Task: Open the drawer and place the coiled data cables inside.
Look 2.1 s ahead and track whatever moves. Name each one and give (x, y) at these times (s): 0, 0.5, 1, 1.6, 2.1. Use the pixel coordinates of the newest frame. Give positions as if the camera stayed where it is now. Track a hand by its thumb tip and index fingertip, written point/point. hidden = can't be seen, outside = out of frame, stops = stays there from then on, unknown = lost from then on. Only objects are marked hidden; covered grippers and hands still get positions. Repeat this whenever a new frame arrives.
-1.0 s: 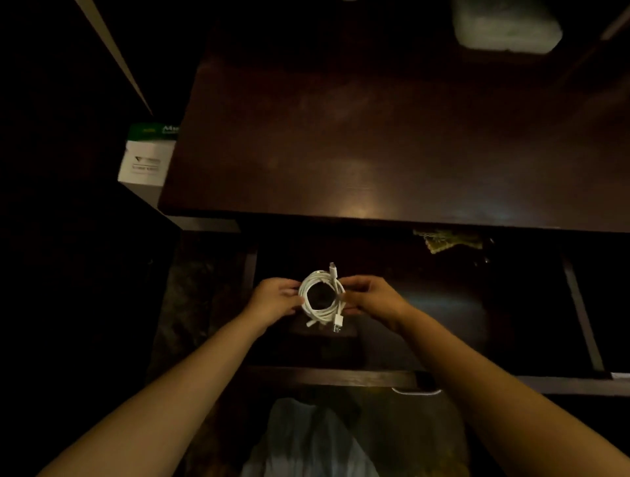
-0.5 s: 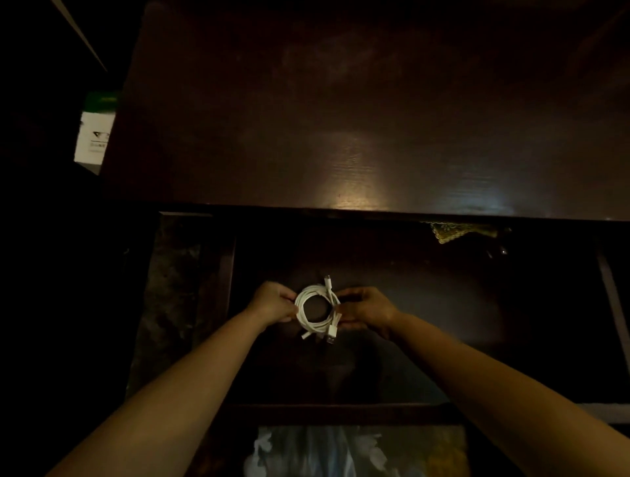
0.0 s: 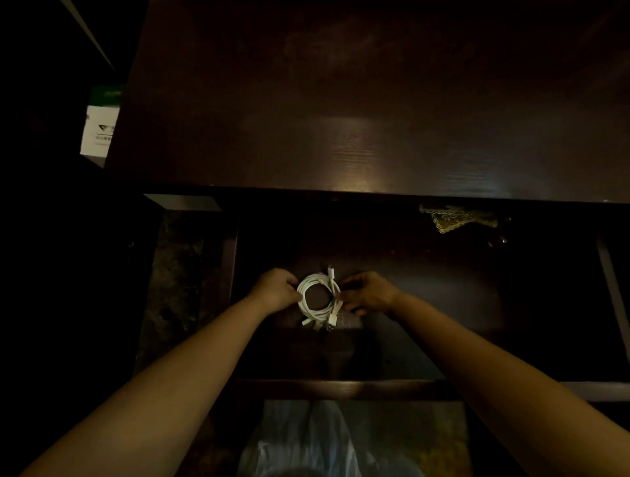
coiled white data cables: (319, 298) (317, 338) stops
dark wooden drawer: (423, 303) (423, 303) (423, 303) (430, 276) (417, 229)
left hand: (301, 297)/(296, 283) (294, 287)/(297, 272) (294, 447)/(293, 396) (296, 384)/(294, 334) (302, 294)/(291, 256)
right hand: (339, 297)/(339, 289) (354, 301)/(356, 288) (338, 448)/(356, 395) (339, 383)/(358, 334) (342, 300)/(357, 257)

